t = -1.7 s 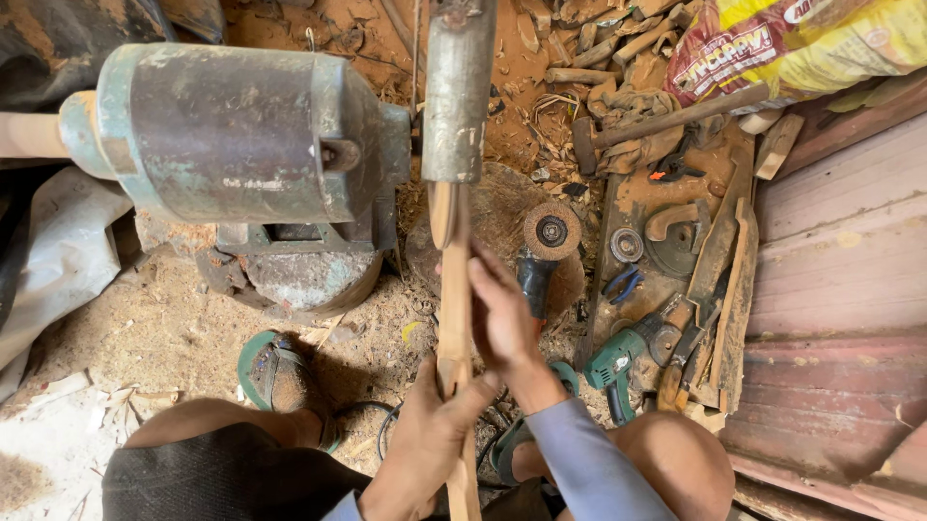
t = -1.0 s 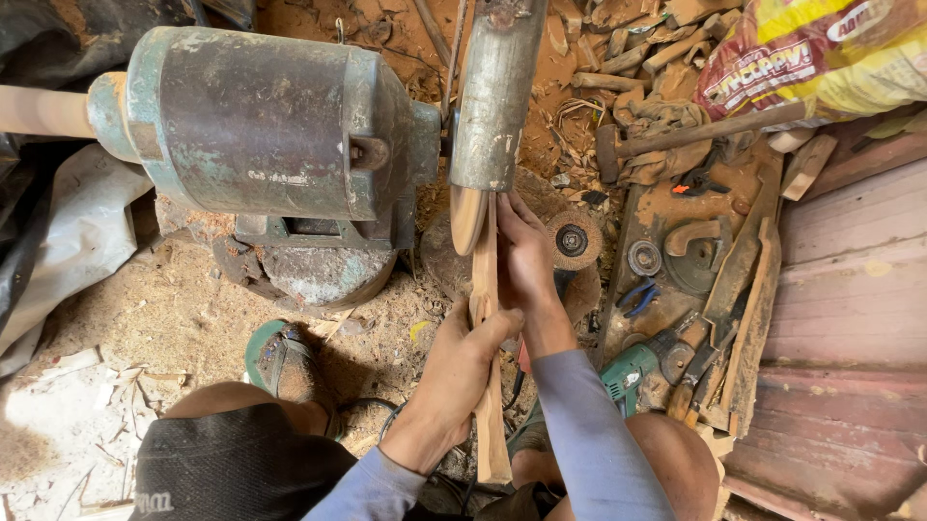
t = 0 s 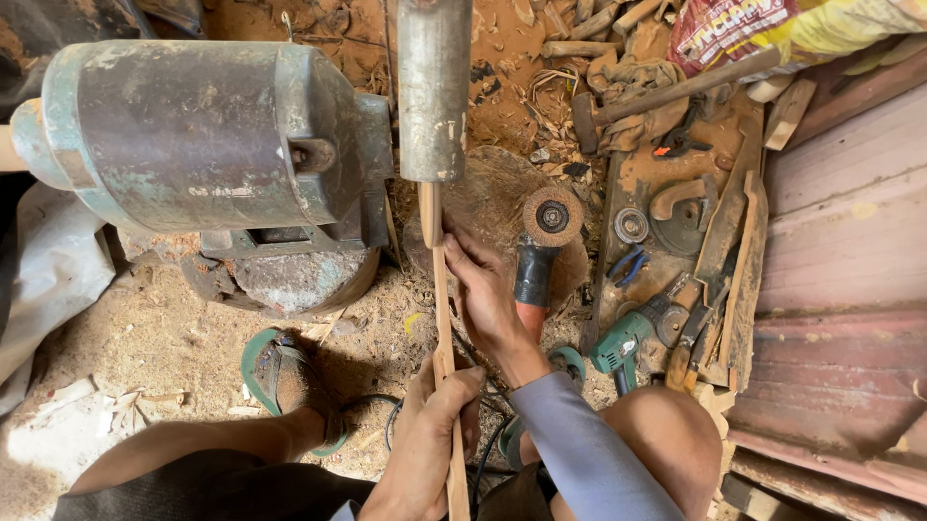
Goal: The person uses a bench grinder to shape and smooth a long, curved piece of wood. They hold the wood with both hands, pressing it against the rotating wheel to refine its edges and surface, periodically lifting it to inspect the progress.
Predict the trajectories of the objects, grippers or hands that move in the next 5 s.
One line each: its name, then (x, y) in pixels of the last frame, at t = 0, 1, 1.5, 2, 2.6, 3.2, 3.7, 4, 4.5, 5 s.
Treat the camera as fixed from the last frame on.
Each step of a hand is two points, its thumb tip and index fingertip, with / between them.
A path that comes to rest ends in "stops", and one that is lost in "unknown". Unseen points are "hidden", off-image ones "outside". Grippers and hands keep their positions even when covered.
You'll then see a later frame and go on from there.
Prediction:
long curved piece of light wood: (442, 304) (462, 275) (441, 254) (441, 295) (443, 331) (445, 364) (447, 380) (452, 397) (502, 319) (456, 358)
left hand: (476, 372)/(471, 370) (486, 377)/(435, 344) (471, 297)/(464, 306) (472, 357)/(472, 359) (479, 415)/(473, 393) (488, 473)/(477, 444) (498, 502)/(474, 457) (510, 505)/(477, 456) (467, 451)/(439, 382) (475, 476)/(449, 419)
right hand: (449, 243)/(436, 217) (497, 223)/(475, 197) (448, 184)/(425, 183) (446, 226)/(432, 202) (444, 268)/(428, 245) (449, 323)/(432, 285) (458, 383)/(442, 334) (465, 401)/(447, 354) (525, 329)/(525, 266) (467, 330)/(461, 278)

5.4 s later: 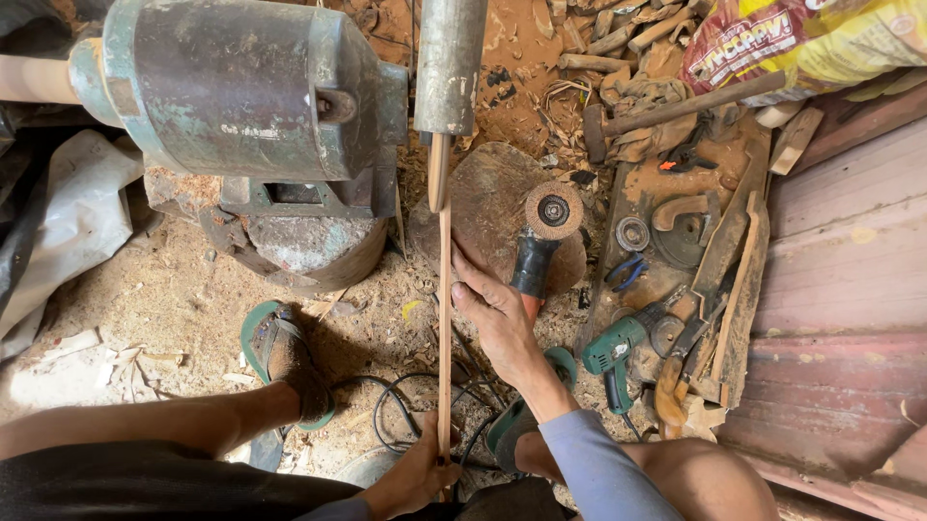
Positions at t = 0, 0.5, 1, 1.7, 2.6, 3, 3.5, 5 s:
long curved piece of light wood: (445, 333) (446, 322) (449, 321) (450, 315) (481, 311) (495, 291) (479, 307) (450, 314)
left hand: (459, 466)/(437, 411) (468, 462)/(460, 428) (473, 466)/(466, 434) (477, 449)/(473, 435) (462, 440)/(439, 401) (441, 420)/(413, 367) (441, 435)/(432, 377) (467, 443)/(435, 387)
right hand: (455, 293)/(449, 248) (451, 265)/(443, 232) (453, 270)/(443, 238) (456, 252)/(445, 219) (521, 256)/(516, 223) (566, 239)/(563, 203) (510, 294)/(525, 213) (458, 262)/(456, 215)

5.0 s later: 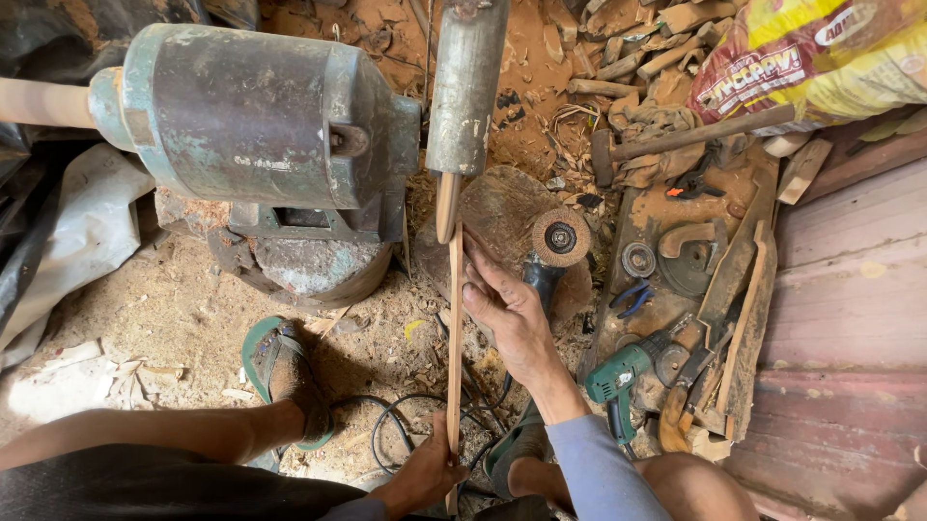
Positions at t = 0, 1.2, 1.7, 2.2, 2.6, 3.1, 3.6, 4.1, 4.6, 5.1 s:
long curved piece of light wood: (455, 340) (455, 340) (452, 331) (454, 316) (451, 308) (485, 301) (492, 362) (457, 390) (464, 373) (463, 327)
left hand: (468, 470)/(437, 410) (468, 479)/(435, 416) (473, 480)/(448, 426) (468, 472)/(443, 418) (475, 451)/(465, 429) (453, 446)/(412, 373) (455, 483)/(462, 445) (431, 483)/(457, 447) (438, 484)/(462, 455) (434, 444)/(459, 420)
right hand: (466, 294)/(465, 247) (461, 297)/(462, 251) (459, 281)/(457, 243) (463, 239)/(459, 208) (460, 224)/(455, 201) (551, 201)/(543, 167) (526, 258)/(523, 217) (469, 304)/(463, 262) (472, 283)/(462, 250) (471, 222)/(467, 189)

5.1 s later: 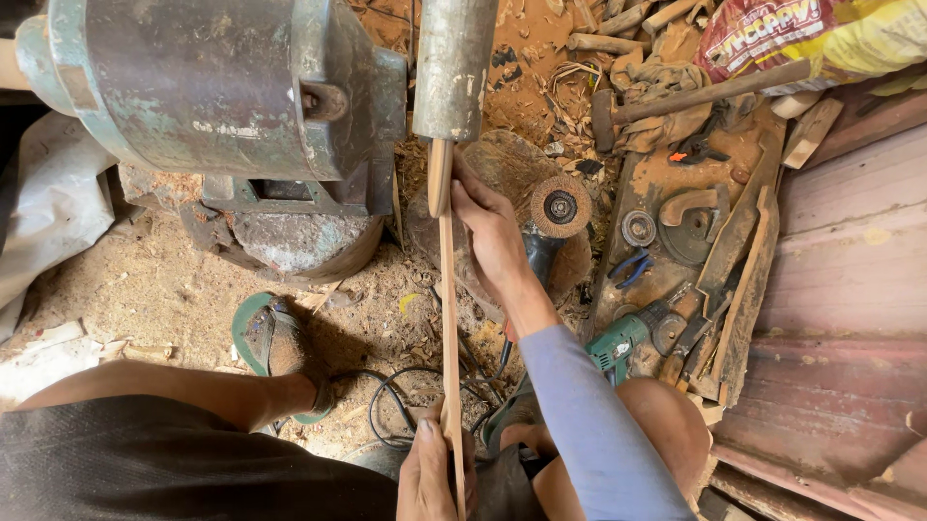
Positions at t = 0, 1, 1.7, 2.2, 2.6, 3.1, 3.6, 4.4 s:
long curved piece of light wood: (449, 304) (447, 356) (441, 276) (443, 244) (449, 239) (448, 239) (479, 243) (456, 239)
left hand: (421, 426)/(447, 399) (412, 465)/(443, 431) (408, 316)/(451, 363) (412, 265)/(449, 302) (417, 247)/(455, 284) (416, 247)/(452, 284) (460, 291)/(457, 291) (473, 273)/(462, 250)
right hand: (456, 191)/(450, 154) (457, 292)/(447, 251) (454, 169)/(434, 156) (463, 135)/(443, 132) (469, 122)/(450, 121) (473, 123)/(460, 119) (515, 163)/(498, 138) (481, 143)/(461, 140)

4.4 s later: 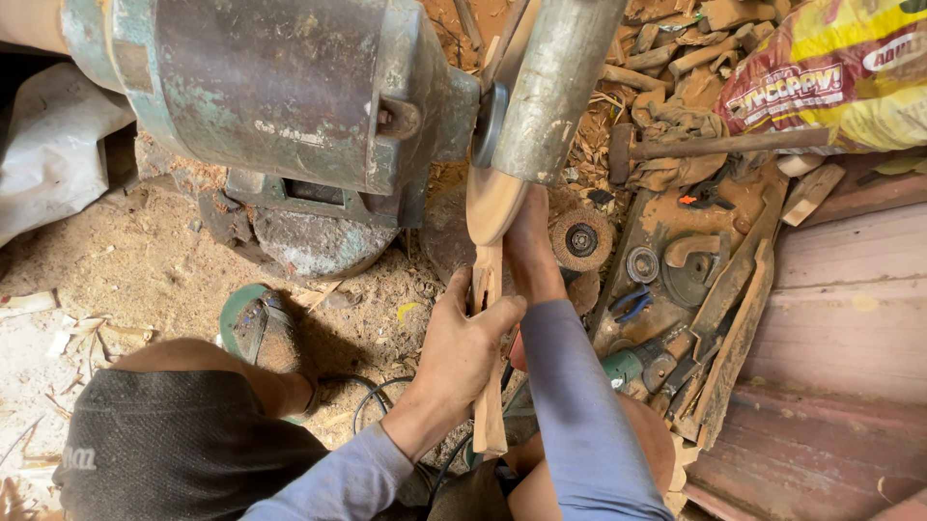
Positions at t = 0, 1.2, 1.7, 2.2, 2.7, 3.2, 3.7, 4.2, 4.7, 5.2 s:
long curved piece of light wood: (488, 258) (490, 258) (481, 264) (477, 294) (473, 327) (463, 359) (552, 330) (568, 313) (544, 320) (557, 331)
left hand: (518, 302)/(499, 273) (519, 303)/(505, 276) (510, 330)/(472, 298) (509, 370)/(487, 340) (499, 415)/(484, 384) (483, 470)/(462, 423) (466, 471)/(436, 381) (435, 421)/(426, 364) (428, 407)/(427, 370) (421, 408)/(415, 330)
right hand: (520, 163)/(497, 156) (509, 164)/(493, 157) (498, 191)/(475, 186) (498, 200)/(485, 174) (493, 232)/(478, 203) (485, 273)/(468, 241) (645, 315)/(617, 268) (620, 332)/(615, 316) (618, 325)/(608, 314) (653, 328)/(643, 311)

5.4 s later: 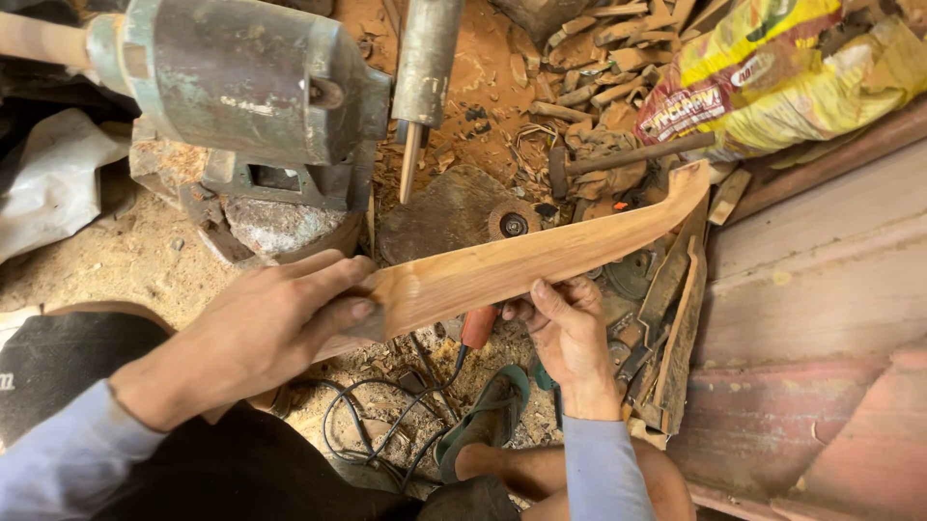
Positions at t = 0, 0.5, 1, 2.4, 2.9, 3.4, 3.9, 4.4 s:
long curved piece of light wood: (485, 272) (523, 259) (535, 251) (524, 235) (519, 247) (475, 278) (504, 296) (560, 287)
left hand: (367, 315)/(375, 274) (372, 335)/(381, 283) (417, 364)/(418, 343) (430, 370)/(439, 351) (377, 361)/(391, 337) (335, 400)/(349, 345) (420, 376)/(437, 326) (501, 375)/(517, 376)
right hand: (542, 284)/(532, 276) (568, 267)/(553, 253) (531, 280)/(523, 250) (521, 280)/(516, 243) (539, 271)/(534, 239) (540, 254)/(533, 243) (568, 239)/(549, 228) (517, 272)/(525, 254)

